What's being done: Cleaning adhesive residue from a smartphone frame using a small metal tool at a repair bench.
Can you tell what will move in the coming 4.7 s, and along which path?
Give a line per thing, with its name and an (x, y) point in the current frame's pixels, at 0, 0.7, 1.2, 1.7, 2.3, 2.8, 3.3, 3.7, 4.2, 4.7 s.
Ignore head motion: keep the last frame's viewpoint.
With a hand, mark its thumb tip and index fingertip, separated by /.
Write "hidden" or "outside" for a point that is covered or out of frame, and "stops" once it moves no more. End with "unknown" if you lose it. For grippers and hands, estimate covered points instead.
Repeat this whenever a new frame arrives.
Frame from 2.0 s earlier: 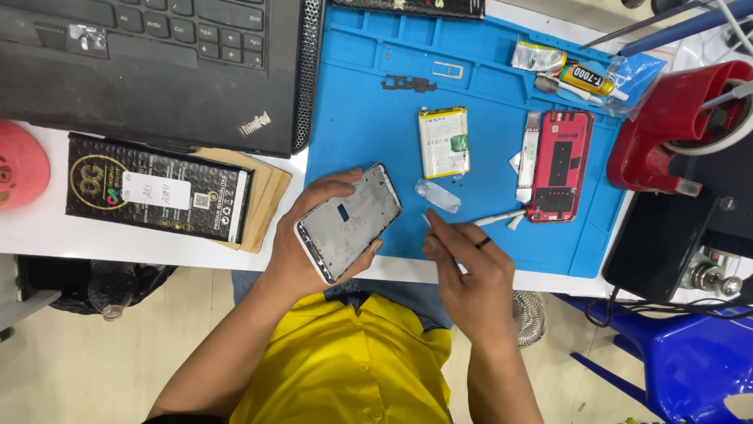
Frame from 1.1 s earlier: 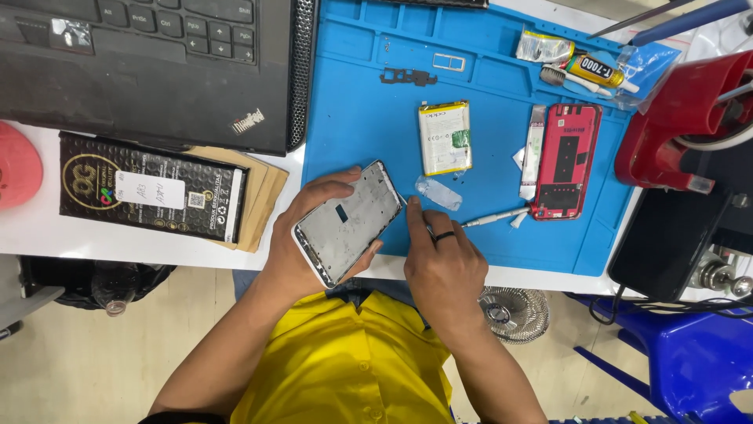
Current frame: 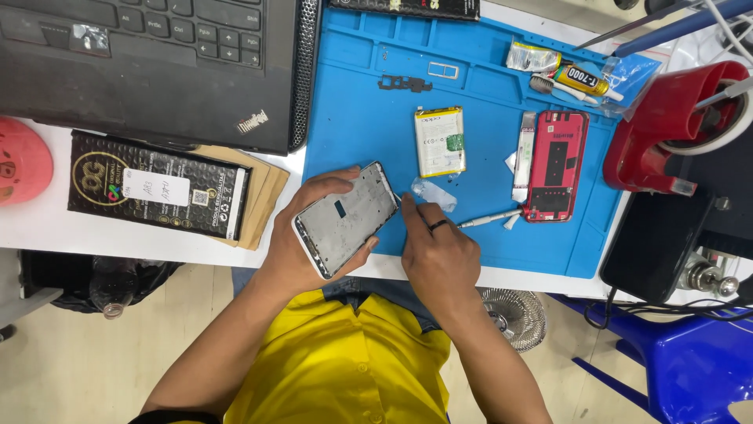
thin metal scraping tool: (402, 200) (400, 188) (403, 199) (399, 195) (410, 203) (409, 183) (494, 217) (483, 203) (408, 208) (405, 208)
right hand: (421, 222)/(402, 201) (418, 208)/(402, 188) (421, 216)/(403, 199) (418, 216)/(402, 197) (410, 213)/(396, 189) (422, 197)/(406, 179) (485, 200)/(474, 197) (475, 190)/(473, 187) (425, 224)/(412, 204) (423, 227)/(408, 211)

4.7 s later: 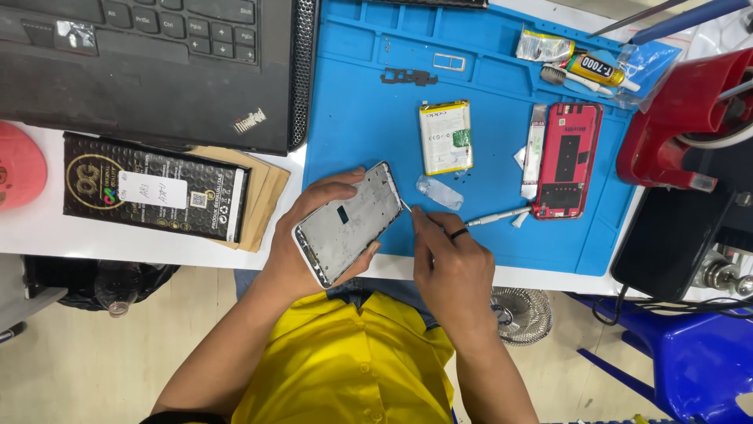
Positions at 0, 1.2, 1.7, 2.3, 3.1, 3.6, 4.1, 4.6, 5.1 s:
silver smartphone frame: (347, 224) (346, 226) (345, 226) (348, 224) (349, 233) (348, 233) (350, 232) (337, 241) (336, 236)
thin metal scraping tool: (408, 208) (413, 203) (402, 195) (401, 192) (415, 192) (403, 182) (488, 201) (498, 212) (490, 213)
left hand: (377, 243)/(355, 192) (375, 247)/(351, 192) (374, 248)/(351, 193) (374, 245)/(352, 193) (380, 252)/(363, 202) (378, 257)/(360, 205) (375, 254)/(358, 201) (371, 264)/(345, 216) (370, 260)/(338, 208)
right hand: (427, 228)/(411, 212) (414, 211)/(398, 192) (418, 210)/(404, 196) (420, 214)/(402, 196) (403, 192)/(403, 187) (406, 191)/(406, 185) (486, 191)/(474, 197) (494, 198)/(483, 208) (487, 221)/(482, 182)

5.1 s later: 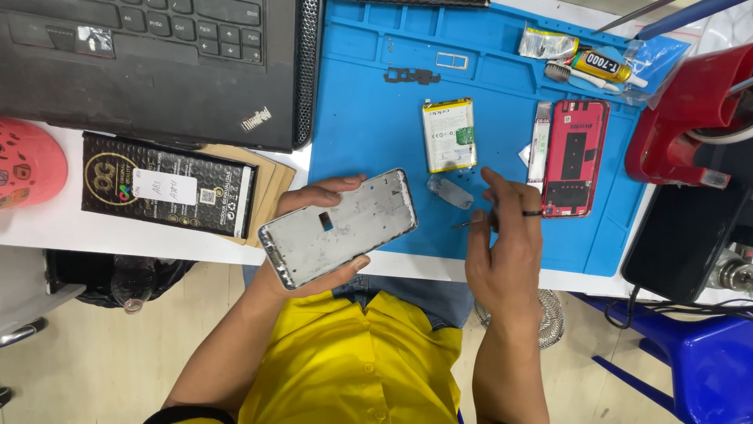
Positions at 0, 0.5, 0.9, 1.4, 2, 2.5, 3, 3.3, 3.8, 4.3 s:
silver smartphone frame: (338, 228) (353, 222) stops
thin metal scraping tool: (492, 207) (411, 207) (412, 204) (424, 224) (415, 208) (416, 203) (417, 201) (418, 200) (417, 197) (408, 171)
left hand: (371, 253)/(339, 201) (385, 240)/(358, 191) stops
right hand: (488, 215)/(483, 176) (430, 229)/(414, 210) (431, 227)/(414, 207) (438, 232)/(414, 211) (427, 216)/(404, 192) (417, 207)/(402, 184) (416, 203)/(401, 183) (415, 204)/(402, 181) (415, 204)/(404, 180) (422, 201)/(411, 178)

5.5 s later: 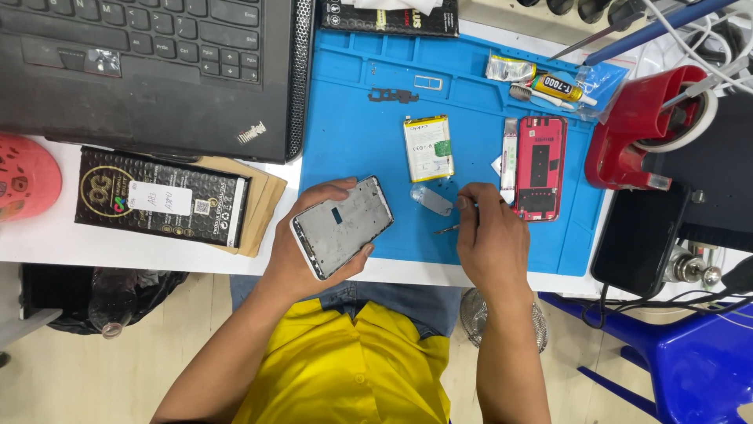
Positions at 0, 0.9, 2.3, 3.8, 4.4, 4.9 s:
thin metal scraping tool: (475, 211) (476, 205) (481, 209) (482, 206) (485, 200) (394, 205)
right hand: (468, 201)/(463, 196) (470, 196)/(471, 193) (474, 194)/(469, 191) (479, 188)/(469, 181) (481, 199)/(477, 172) (405, 217)/(396, 205)

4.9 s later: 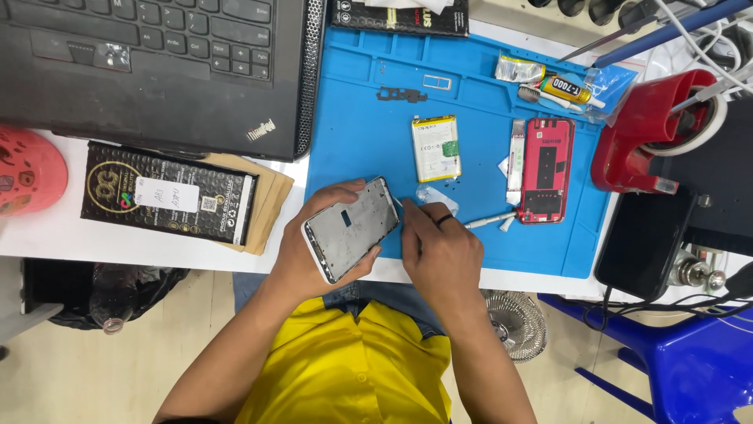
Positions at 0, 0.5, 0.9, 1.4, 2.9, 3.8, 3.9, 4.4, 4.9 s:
silver smartphone frame: (351, 230) (353, 231) (352, 232) (352, 233) (351, 234) (357, 213) (359, 214) (364, 222) (363, 208)
thin metal scraping tool: (401, 205) (401, 202) (404, 203) (405, 198) (385, 192) (480, 206) (482, 213) (484, 214) (484, 227)
left hand: (378, 248)/(355, 198) (379, 250)/(358, 198) (380, 250)/(358, 199) (377, 252)/(357, 201) (374, 256)/(359, 202) (377, 245)/(310, 137) (378, 244)/(311, 138) (389, 260)/(324, 139) (386, 242)/(341, 156)
right hand: (411, 217)/(403, 205) (413, 217)/(401, 205) (410, 216)/(397, 196) (411, 209)/(396, 191) (389, 186)/(389, 185) (468, 210)/(472, 184) (475, 209)/(473, 190) (469, 204)/(472, 197) (479, 222)/(479, 182)

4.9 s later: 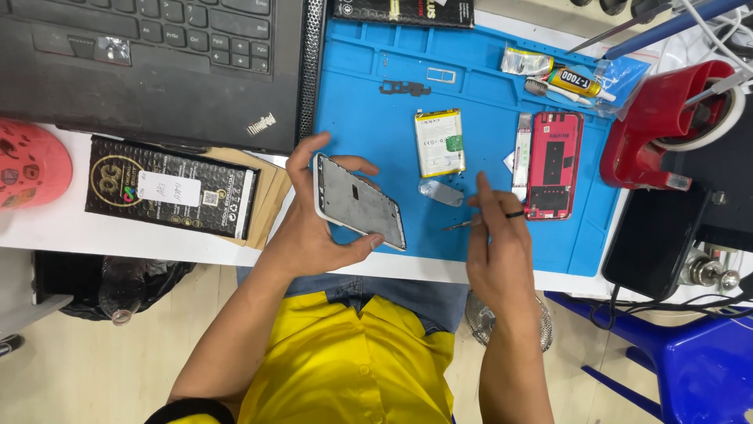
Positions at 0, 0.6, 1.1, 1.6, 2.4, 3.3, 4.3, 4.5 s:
silver smartphone frame: (359, 201) (364, 240) (364, 247) (367, 248) (368, 261) (353, 237) stops
thin metal scraping tool: (485, 221) (410, 230) (408, 227) (420, 236) (402, 212) (412, 221) (406, 219) (406, 221)
left hand: (384, 236)/(336, 149) (384, 271)/(356, 210) (386, 273)/(350, 231) (391, 276)/(355, 231) (367, 284)/(367, 280) (383, 255)/(337, 207) (379, 254)/(335, 214) (379, 253)/(330, 213)
right hand: (479, 216)/(479, 175) (426, 243)/(414, 230) (426, 243)/(412, 226) (424, 242)/(409, 222) (402, 214)/(402, 213) (433, 236)/(417, 219) (428, 237)/(409, 222) (427, 239)/(408, 223)

